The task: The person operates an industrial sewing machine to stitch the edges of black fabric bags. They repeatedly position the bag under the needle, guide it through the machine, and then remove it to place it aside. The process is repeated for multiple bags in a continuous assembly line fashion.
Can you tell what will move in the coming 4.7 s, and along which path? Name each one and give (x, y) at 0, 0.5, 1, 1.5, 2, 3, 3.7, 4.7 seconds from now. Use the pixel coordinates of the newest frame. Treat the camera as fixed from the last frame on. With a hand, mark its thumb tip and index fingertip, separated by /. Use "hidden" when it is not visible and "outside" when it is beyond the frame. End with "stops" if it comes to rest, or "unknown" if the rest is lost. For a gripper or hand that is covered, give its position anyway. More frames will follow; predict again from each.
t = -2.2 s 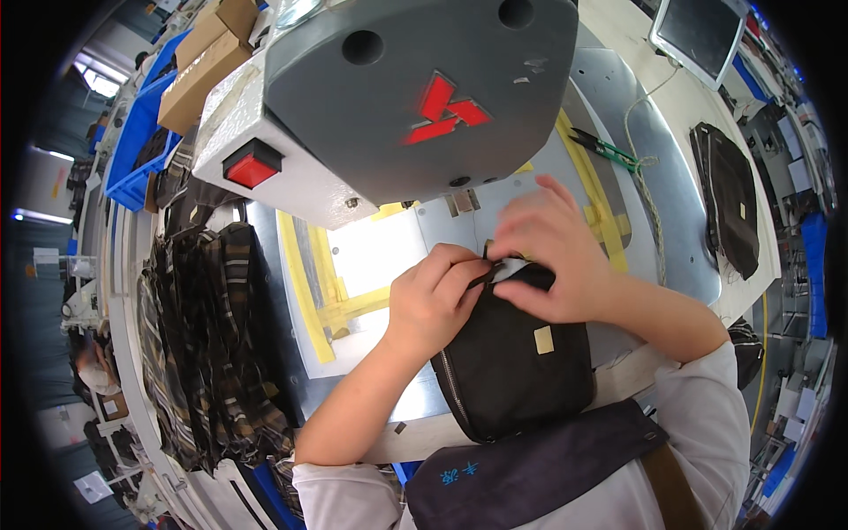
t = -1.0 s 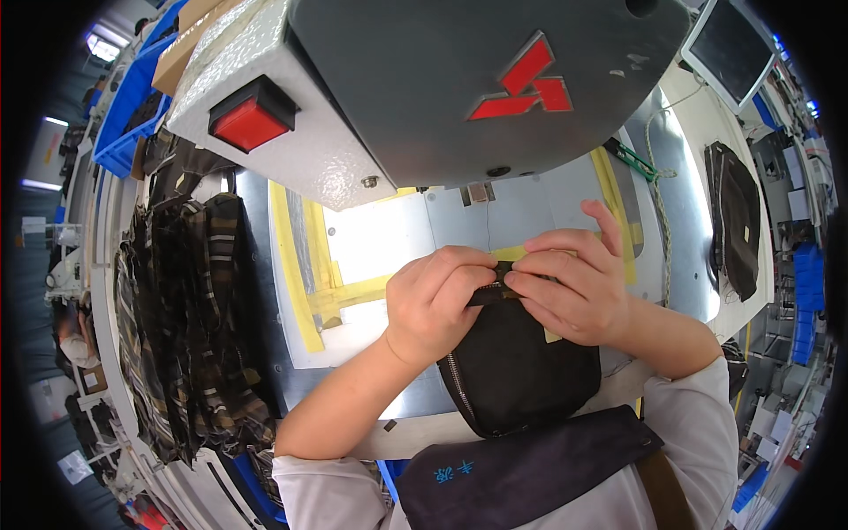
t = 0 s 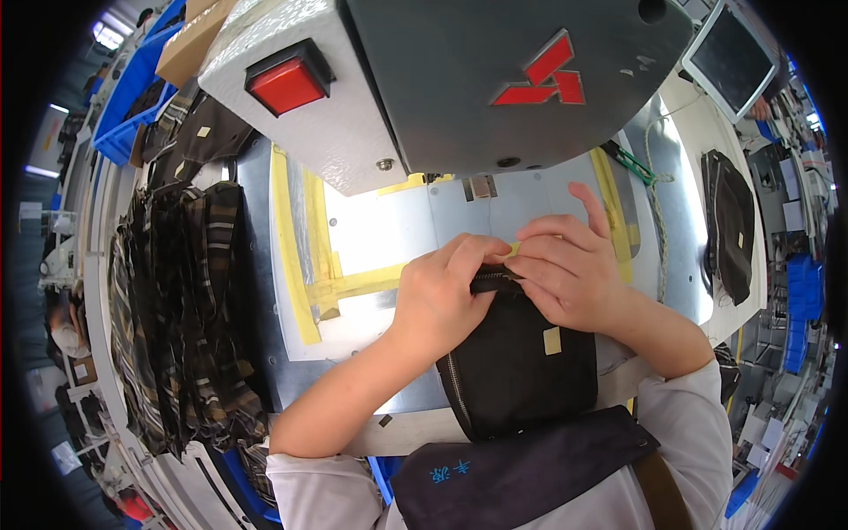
black zippered bag with gold label: (517, 355) (513, 354) (514, 346) (515, 342) (515, 340) (514, 342) (513, 343) (514, 331)
left hand: (485, 278)/(497, 254) (486, 269)/(486, 258) (490, 252)/(486, 246) (488, 253)/(485, 243) (496, 260)/(486, 254) (498, 275)/(480, 274) (494, 266)/(482, 272) (471, 232)/(463, 232)
right hand: (522, 274)/(521, 268) (508, 275)/(504, 261) (510, 255)/(505, 240) (513, 246)/(521, 239) (507, 249)/(513, 233) (510, 259)/(517, 249) (508, 257)/(514, 250) (501, 224)/(510, 221)

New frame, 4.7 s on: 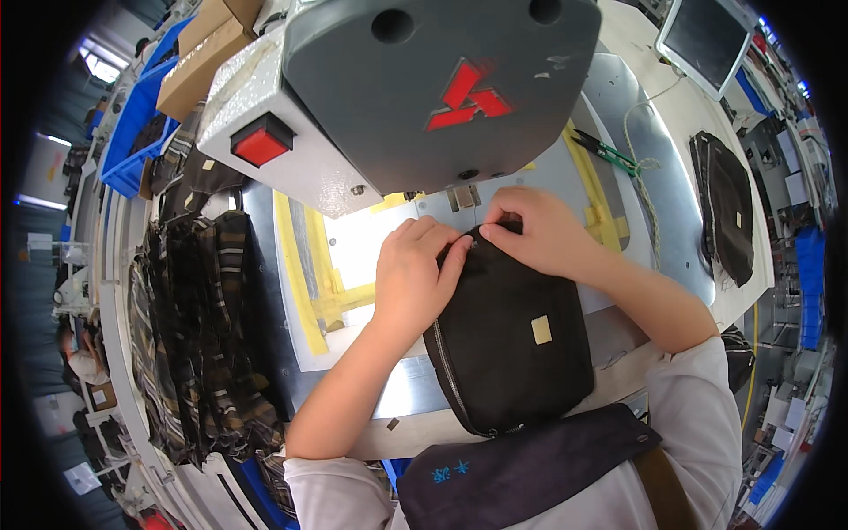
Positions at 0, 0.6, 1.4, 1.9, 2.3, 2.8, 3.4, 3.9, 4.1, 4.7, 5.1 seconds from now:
black zippered bag with gold label: (509, 331) (505, 302) (506, 308) stops
left hand: (460, 241)/(453, 241) (445, 196)/(436, 192) (435, 230)/(454, 214) (459, 230)/(468, 206) (467, 233)/(474, 200) (470, 235)/(472, 200) (466, 254)/(470, 210) (457, 249)/(461, 212) (460, 247)/(462, 209) stops
right hand: (488, 231)/(497, 227) (476, 186)/(476, 183) (476, 193)/(480, 190) (476, 178)/(480, 174) (474, 180)/(479, 165) (493, 188)/(496, 182) (499, 218)/(490, 203) (499, 219)/(492, 203) stops

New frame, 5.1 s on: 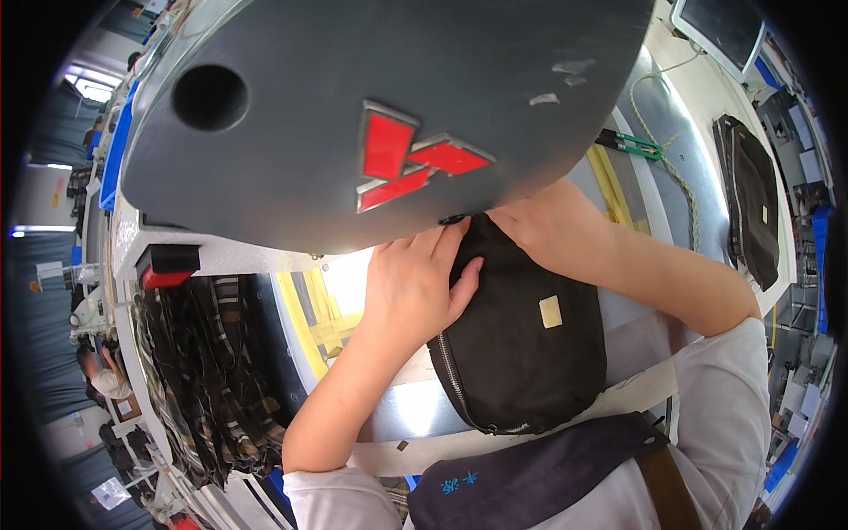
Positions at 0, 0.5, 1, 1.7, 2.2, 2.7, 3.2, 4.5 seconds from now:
black zippered bag with gold label: (521, 326) (521, 318) (518, 328) (518, 329) (513, 316) (516, 321) (541, 379) (520, 402)
green thread snips: (631, 144) (631, 144) (631, 144) (631, 144) (631, 144) (631, 144) (631, 144) (494, 265)
left hand: (469, 264)/(462, 221) (465, 248)/(456, 211) (463, 261)/(457, 219) (465, 265)/(459, 220) (461, 247)/(449, 210) (465, 250)/(454, 212) (482, 276)/(467, 241) (482, 333)/(490, 314)
right hand: (510, 224)/(503, 211) (506, 211)/(498, 201) (509, 227)/(497, 206) (511, 228)/(504, 211) (506, 211)/(501, 196) (506, 216)/(499, 199) (532, 274)/(511, 283) (500, 273)/(514, 256)

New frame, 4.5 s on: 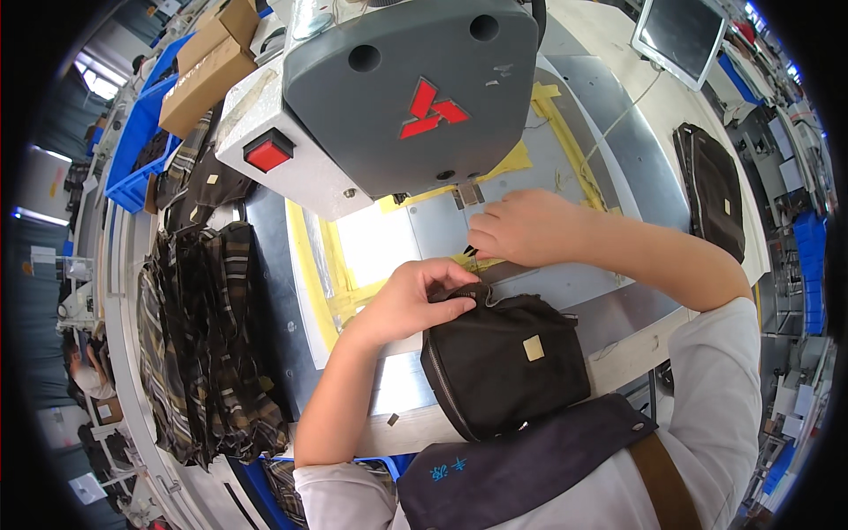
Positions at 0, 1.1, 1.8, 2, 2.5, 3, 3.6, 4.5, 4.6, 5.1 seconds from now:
black zippered bag with gold label: (504, 360) (513, 346) (520, 369) (521, 370) (574, 300) (700, 176) (707, 190) stops
black zippered bag with gold label: hidden hidden hidden hidden hidden hidden hidden (405, 352) (444, 316) (501, 334)
green thread snips: (477, 248) (553, 176) (553, 176) (553, 176) (553, 176) (553, 176) (585, 171) (627, 183) stops
left hand: (468, 306)/(474, 289) (476, 286)/(465, 282) (473, 314)/(475, 308) (472, 313)/(483, 302) (462, 293)/(437, 241) (474, 281)/(478, 256) (175, 333)/(161, 320) (309, 403)/(313, 390) (346, 341)/(352, 336) (475, 256)/(463, 244)
right hand: (483, 255)/(494, 241) (484, 261)/(492, 264) (518, 321)/(524, 321) (518, 324)/(524, 324) (621, 272)/(611, 255) (713, 162)/(722, 145) (601, 181)/(589, 167) (482, 305)/(455, 247) (511, 236)/(488, 223) (481, 257)/(500, 265)

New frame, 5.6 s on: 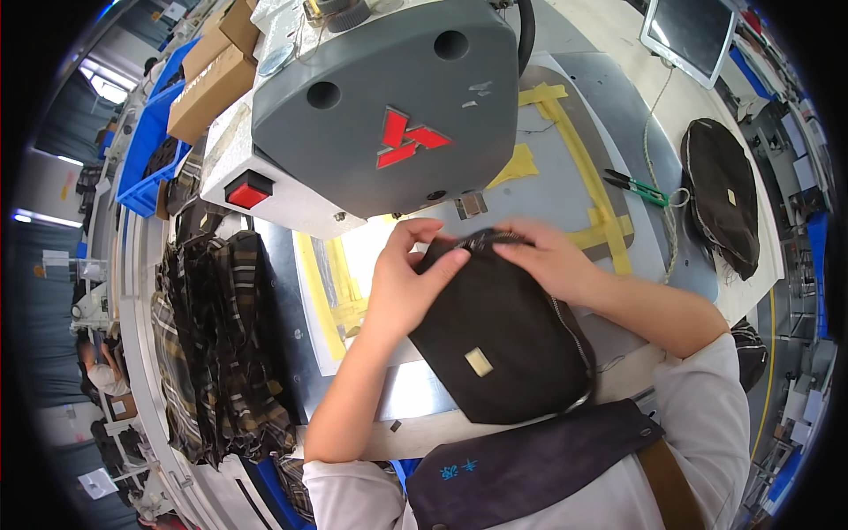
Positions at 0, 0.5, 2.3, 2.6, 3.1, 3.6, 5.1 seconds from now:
black zippered bag with gold label: (501, 331) (475, 342) (488, 342) (485, 346) (481, 344) (486, 346) (476, 345)
left hand: (460, 251)/(435, 223) (449, 258)/(442, 247) (462, 271)/(461, 270) (458, 271)/(459, 262) (453, 269)/(451, 257) (457, 271)/(461, 259) (454, 266)/(446, 259)
right hand: (495, 246)/(487, 246) (483, 248)/(492, 252) (474, 250)/(481, 249) (475, 259)/(482, 254) (483, 268)/(476, 257) (486, 262)/(493, 255) (485, 250)/(486, 245)

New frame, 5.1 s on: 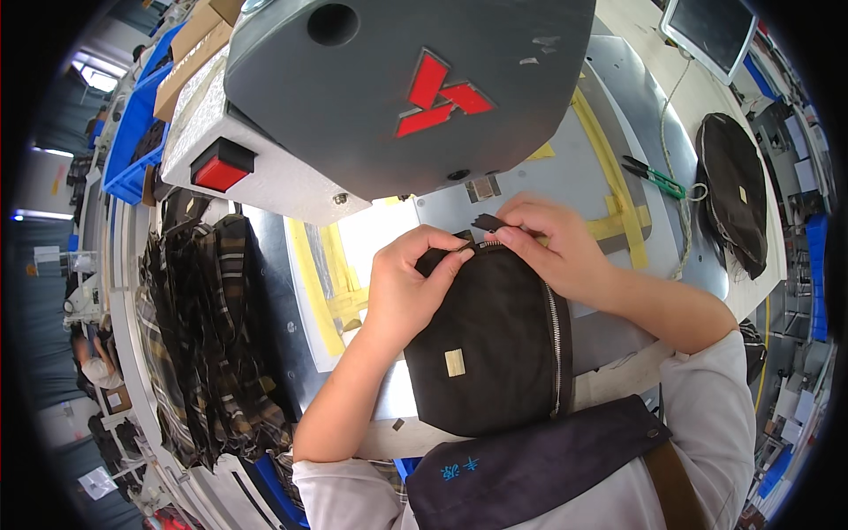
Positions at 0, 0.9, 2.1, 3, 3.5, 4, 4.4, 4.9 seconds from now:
right hand: (498, 237)/(498, 232) (491, 241)/(486, 232) (491, 263)/(484, 255) (486, 254)/(492, 250) (483, 248)/(486, 245) (485, 254)/(498, 249) (486, 257)/(496, 245) (486, 253)/(489, 241)

